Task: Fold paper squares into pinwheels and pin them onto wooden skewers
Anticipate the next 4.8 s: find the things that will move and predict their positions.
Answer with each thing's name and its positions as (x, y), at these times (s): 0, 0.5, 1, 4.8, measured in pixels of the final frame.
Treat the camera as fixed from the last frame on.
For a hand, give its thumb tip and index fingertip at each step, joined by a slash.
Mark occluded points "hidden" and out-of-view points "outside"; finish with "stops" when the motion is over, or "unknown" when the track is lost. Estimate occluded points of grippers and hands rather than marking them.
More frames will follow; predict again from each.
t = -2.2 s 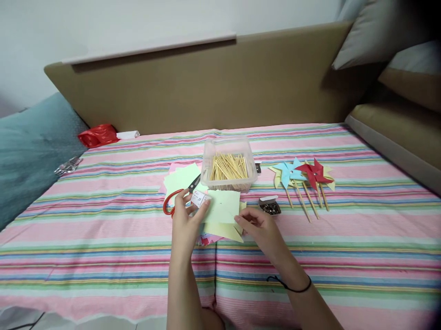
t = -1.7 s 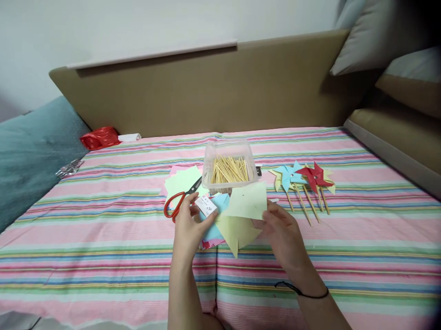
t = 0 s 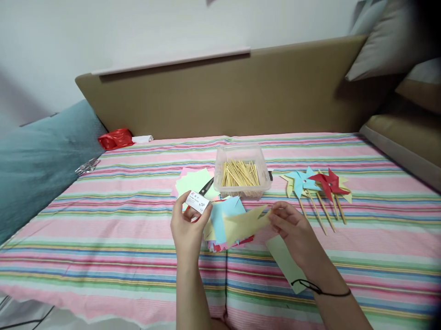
small white box: (197, 202) (201, 202) (227, 213) (226, 214)
light green paper square: (288, 263) (288, 263) (288, 263) (334, 327)
pale yellow paper square: (245, 225) (232, 225) (233, 225) (225, 221)
left hand: (213, 205)/(193, 193) (215, 205)/(195, 192) (234, 220)/(225, 203) unknown
right hand: (269, 214)/(273, 210) (253, 214)/(262, 210) (247, 214)/(254, 214) outside

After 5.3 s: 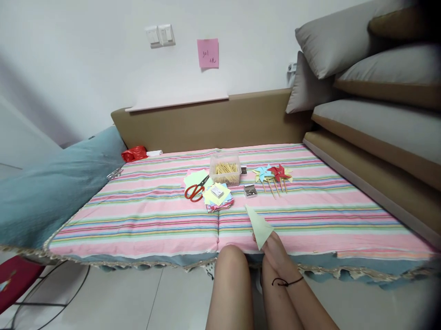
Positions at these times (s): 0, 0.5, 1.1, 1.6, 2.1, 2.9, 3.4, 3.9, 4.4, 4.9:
light green paper square: (259, 226) (255, 229) (251, 231) (248, 226) (250, 213) (242, 183) (246, 183) stops

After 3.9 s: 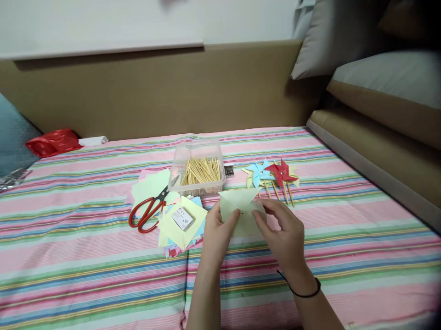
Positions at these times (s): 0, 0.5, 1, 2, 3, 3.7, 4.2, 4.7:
light green paper square: (243, 212) (239, 211) (240, 212) (237, 213) (243, 213) (242, 211) (242, 214) (239, 237)
left hand: (241, 208)/(238, 202) (240, 206)/(237, 199) (238, 207)/(237, 201) (246, 209)/(241, 201) (241, 207)/(239, 203) (244, 211)/(235, 200) (230, 198)/(226, 195) (222, 202)/(217, 197)
right hand: (260, 212)/(254, 206) (258, 213)/(246, 207) (255, 208)/(252, 201) (253, 211)/(243, 206) (249, 210)/(257, 194) (248, 210)/(255, 194) (247, 210)/(253, 196) (241, 229)/(242, 206)

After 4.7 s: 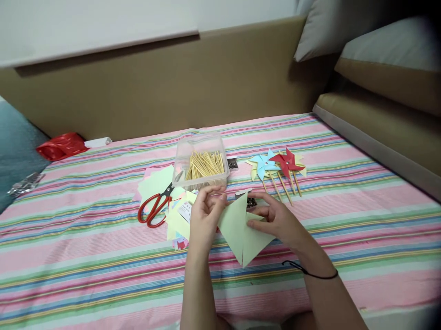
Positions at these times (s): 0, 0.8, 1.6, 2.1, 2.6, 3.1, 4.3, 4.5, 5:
light green paper square: (245, 227) (251, 222) (252, 229) (249, 232) (251, 229) (250, 236) (239, 218) (237, 213) (235, 213)
left hand: (226, 193)/(221, 189) (230, 196)/(229, 193) (232, 217)/(241, 213) (242, 220)/(244, 216) (231, 205)/(229, 205) (245, 233)/(237, 207) (240, 209)/(230, 201) (237, 203)/(226, 196) (237, 204)/(224, 195)
right hand: (247, 220)/(246, 198) (259, 217)/(261, 193) (255, 220)/(257, 198) (253, 223)/(255, 199) (255, 220)/(257, 198) (251, 221)/(253, 199) (244, 211)/(251, 191) (242, 207)/(250, 189) (240, 206)/(250, 189)

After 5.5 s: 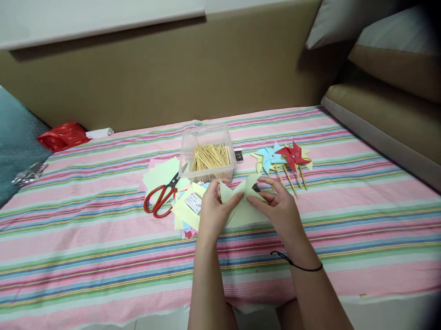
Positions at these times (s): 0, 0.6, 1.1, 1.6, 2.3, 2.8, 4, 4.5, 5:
light green paper square: (244, 202) (244, 202) (243, 202) (243, 201) (244, 199) (244, 199) (246, 205) (247, 206) (239, 190)
left hand: (244, 192)/(232, 185) (242, 194)/(232, 184) (243, 195)/(232, 184) (242, 195)/(232, 185) (246, 196)/(232, 186) (246, 195)/(233, 187) (247, 201)/(232, 184) (247, 203)/(232, 183) (236, 188)/(217, 181)
right hand: (249, 195)/(256, 180) (248, 196)/(256, 181) (246, 196)/(255, 181) (247, 195)/(256, 180) (249, 196)/(259, 180) (248, 196)/(259, 179) (249, 199)/(259, 182) (249, 201)/(259, 183) (271, 180)/(258, 183)

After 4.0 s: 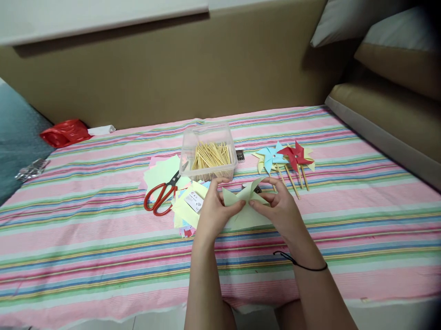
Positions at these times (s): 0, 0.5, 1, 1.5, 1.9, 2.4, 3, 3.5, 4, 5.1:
light green paper square: (247, 204) (247, 206) (239, 189) (238, 185) (244, 185) (246, 186) (246, 186) (247, 187) (251, 190) (250, 200)
left hand: (248, 200)/(233, 183) (248, 203)/(232, 182) (236, 187)/(217, 180) (236, 183)/(214, 182) (244, 185)/(220, 180) (248, 187)/(224, 181) (248, 188)/(227, 180) (249, 188)/(228, 180) (252, 190)/(231, 179) (250, 193)/(232, 177)
right hand: (249, 199)/(259, 182) (249, 200)/(260, 183) (272, 180)/(259, 182) (262, 183)/(251, 183) (253, 189)/(253, 187) (250, 189)/(252, 188) (249, 189)/(250, 188) (250, 190)/(250, 188) (252, 192)/(252, 189) (250, 199)/(250, 200)

